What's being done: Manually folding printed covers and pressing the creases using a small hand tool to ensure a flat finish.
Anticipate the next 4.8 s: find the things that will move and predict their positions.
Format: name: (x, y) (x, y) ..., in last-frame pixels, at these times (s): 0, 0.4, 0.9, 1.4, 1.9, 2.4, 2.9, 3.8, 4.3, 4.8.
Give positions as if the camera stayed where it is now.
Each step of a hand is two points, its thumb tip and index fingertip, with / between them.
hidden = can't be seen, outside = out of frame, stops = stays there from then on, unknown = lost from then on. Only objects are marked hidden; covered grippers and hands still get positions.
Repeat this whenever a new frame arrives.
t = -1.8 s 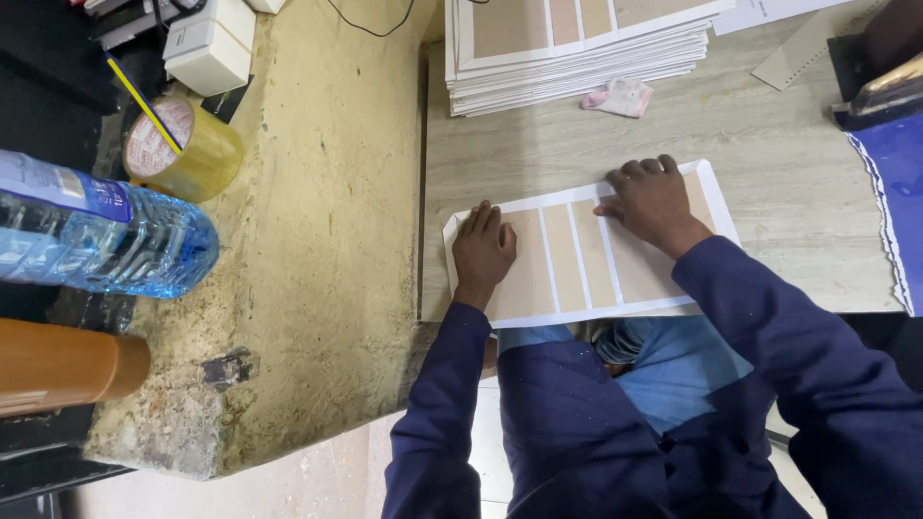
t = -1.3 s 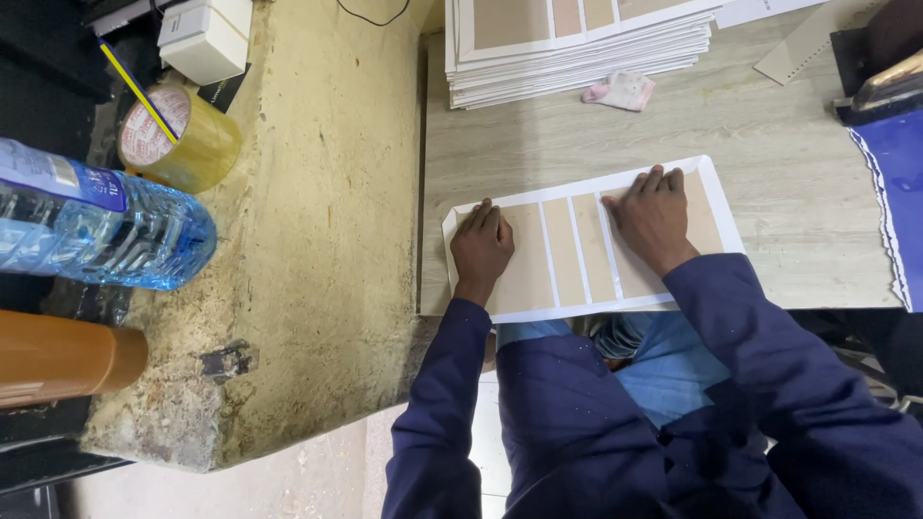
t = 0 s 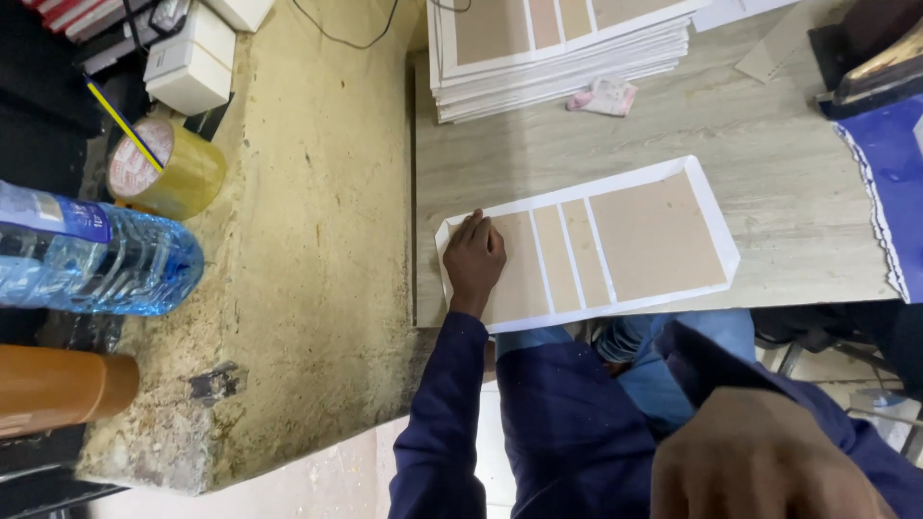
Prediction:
white paper cover with brown cardboard panels: (587, 247) (586, 251) (582, 246) (579, 250) (581, 247) (582, 252) (589, 260) (578, 302) (627, 225) (583, 238)
small pink and white sock: (604, 98) (587, 100) (561, 206) (572, 192) (525, 181) (473, 214) (584, 112) stops
left hand: (489, 229)/(488, 220) (490, 227)/(486, 205) (491, 228)/(490, 214) (493, 230)/(485, 210) (490, 227)/(488, 224) (500, 248)/(498, 267) (544, 352)/(537, 343) (546, 344)/(490, 308) (511, 324)/(505, 314) (470, 222)/(467, 210)
right hand: outside (593, 118)/(583, 84) (561, 207)/(560, 200) (571, 194)/(575, 190) (522, 177)/(528, 175) (475, 211)/(474, 204) (579, 201)/(587, 186) (523, 265)/(504, 267) (659, 85)/(647, 79) (647, 168)/(649, 157)

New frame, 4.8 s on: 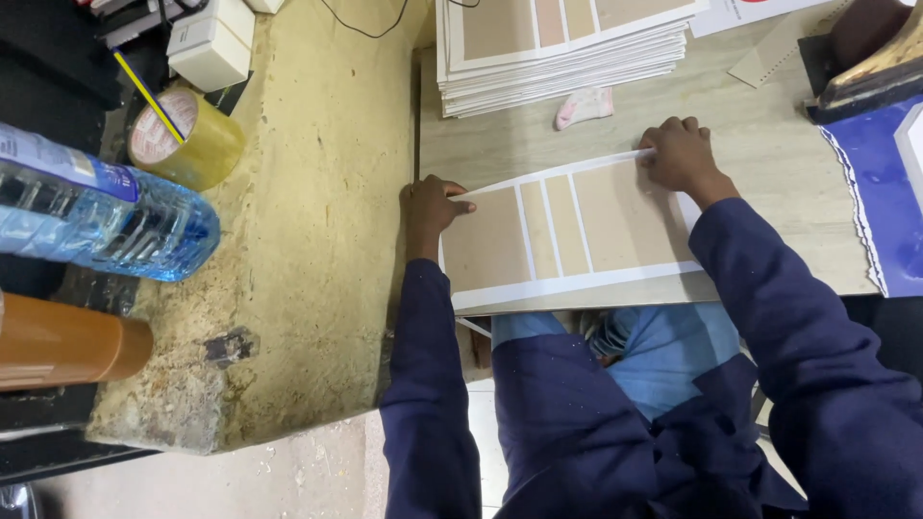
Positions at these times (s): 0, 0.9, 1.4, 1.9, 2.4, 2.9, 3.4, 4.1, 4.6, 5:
small pink and white sock: (584, 107) (584, 107) (584, 107) (584, 107) (584, 107) (584, 107) (584, 107) (584, 107) (544, 170) (631, 147)
left hand: (469, 208)/(467, 196) (533, 205)/(532, 198) (530, 209)/(507, 192) (519, 209)/(515, 186) (524, 207)/(521, 191) (521, 206)/(502, 191) (504, 207)/(492, 182) (501, 205)/(496, 186) stops
right hand: (639, 163)/(641, 153) (541, 204)/(553, 187) (543, 203)/(552, 199) (536, 208)/(538, 196) (545, 204)/(558, 178) (564, 195)/(573, 172) (566, 192)/(596, 175) (605, 189)/(625, 187) (551, 168)/(549, 154) (635, 157)/(639, 151)

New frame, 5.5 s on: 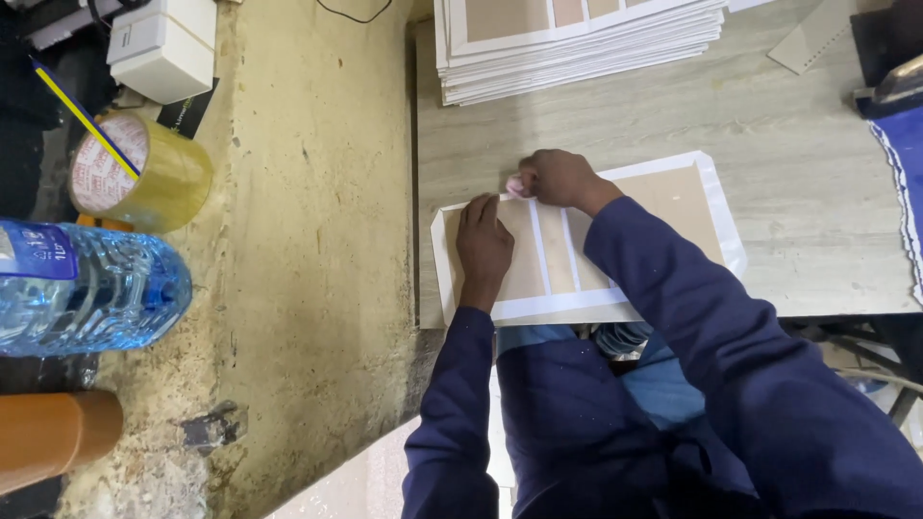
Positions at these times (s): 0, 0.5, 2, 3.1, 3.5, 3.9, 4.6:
white paper cover with brown cardboard panels: (586, 242) (584, 239) (586, 247) (603, 344) (614, 345) (609, 353) (614, 336)
small pink and white sock: (518, 185) (531, 171) (743, 98) (620, 102) stops
left hand: (496, 213)/(498, 197) (490, 215)/(483, 199) (525, 284)/(511, 321) (485, 314)/(448, 304) (493, 320)/(452, 311) (516, 341)/(475, 333) (482, 257)/(491, 246)
right hand: (525, 190)/(530, 187) (530, 180)/(538, 177) (761, 86)/(766, 91) (616, 280)/(618, 259) (615, 268)/(618, 235) (616, 284)/(616, 264) (621, 198)/(612, 188)

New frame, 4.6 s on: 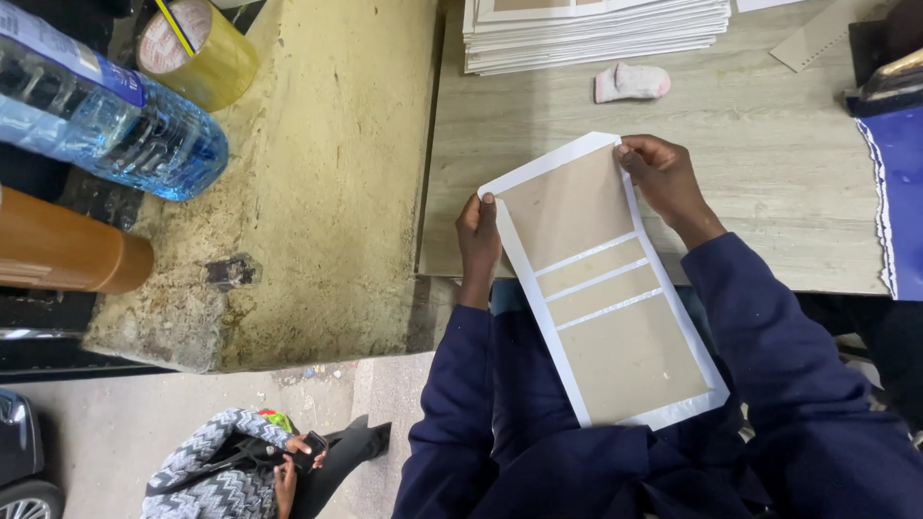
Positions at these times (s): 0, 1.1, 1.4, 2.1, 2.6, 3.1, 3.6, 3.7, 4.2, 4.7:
white paper cover with brown cardboard panels: (600, 281) (583, 262) stops
left hand: (486, 197)/(496, 190) (492, 158)/(491, 147) (497, 163)/(496, 155) (493, 170)/(500, 168) (501, 167)/(506, 163) (509, 159)/(510, 153) (519, 185)/(515, 174) (521, 183)/(514, 167) (525, 183)/(522, 170) (521, 181)/(522, 165)
right hand: (620, 151)/(613, 142) (645, 127)/(637, 134) (652, 127)/(647, 139) (655, 132)/(649, 139) (651, 129)/(637, 136) (594, 160)/(600, 130) (536, 185)/(540, 167) (534, 183)/(540, 172) (548, 183)/(571, 145) (585, 144)/(589, 125)

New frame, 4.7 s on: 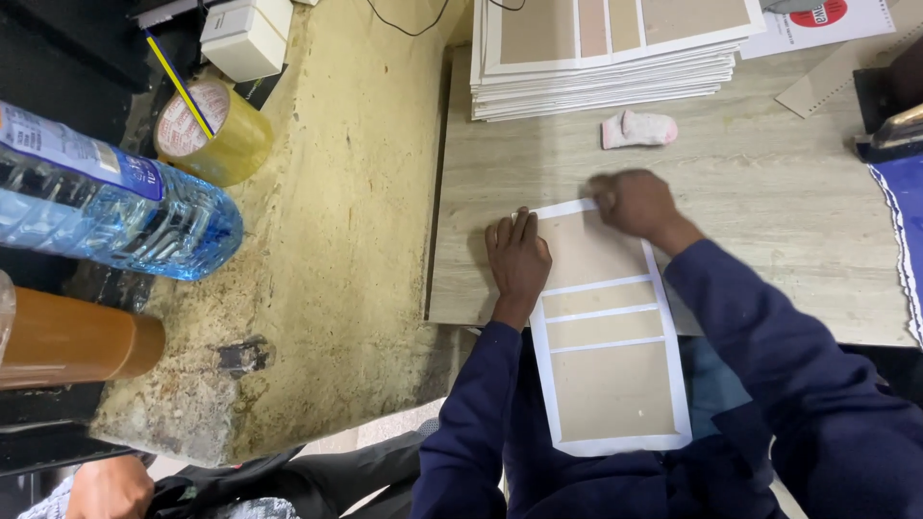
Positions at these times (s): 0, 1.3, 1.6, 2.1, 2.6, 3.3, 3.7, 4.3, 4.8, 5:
white paper cover with brown cardboard panels: (603, 313) (601, 313) (607, 314) (624, 328) (619, 331) (601, 338) stops
left hand: (533, 231)/(533, 215) (505, 232)/(513, 217) (493, 236)/(495, 222) (473, 228)/(512, 212) (533, 229)/(533, 219) (521, 230)/(521, 224) (517, 241)/(521, 231) (511, 246)/(516, 237) (514, 248)/(523, 250) (516, 247)/(522, 247)
right hand: (596, 193)/(599, 174) (554, 417)/(550, 422) (573, 403)/(580, 403) (705, 196)/(708, 194) (681, 200)/(683, 190) (674, 215)/(669, 224) stops

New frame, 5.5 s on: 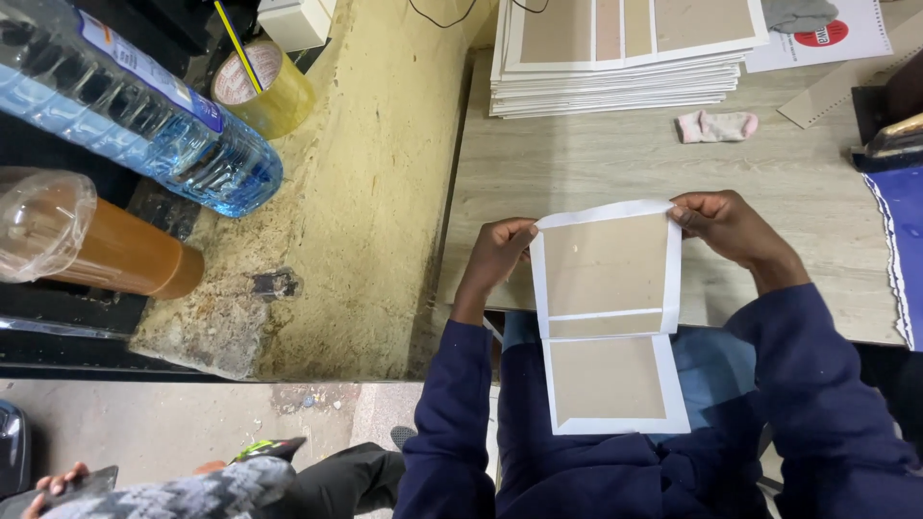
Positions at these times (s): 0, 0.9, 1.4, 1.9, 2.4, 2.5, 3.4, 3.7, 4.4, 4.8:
white paper cover with brown cardboard panels: (606, 320) (601, 305) (606, 305) (605, 306) (609, 305) (610, 304) (606, 312) (616, 322) (633, 193) (625, 207)
small pink and white sock: (717, 128) (717, 128) (717, 128) (717, 128) (601, 165) (563, 198) (749, 204) (747, 209) (829, 208) (679, 204)
left hand: (536, 225)/(547, 224) (552, 232)/(553, 215) (563, 229)/(562, 213) (562, 227)/(565, 206) (564, 230)/(568, 216) (565, 231)/(569, 219) (521, 322)/(528, 326) (573, 306)/(576, 305) (643, 256)/(632, 206) (586, 223)/(561, 193)
right hand: (672, 209)/(661, 217) (571, 239)/(575, 223) (586, 236)/(597, 213) (598, 234)/(624, 214) (606, 177)/(594, 156) (568, 195)/(560, 184) (703, 217)/(718, 204) (705, 222)/(715, 212) (854, 210)/(855, 216) (675, 224)/(675, 217)

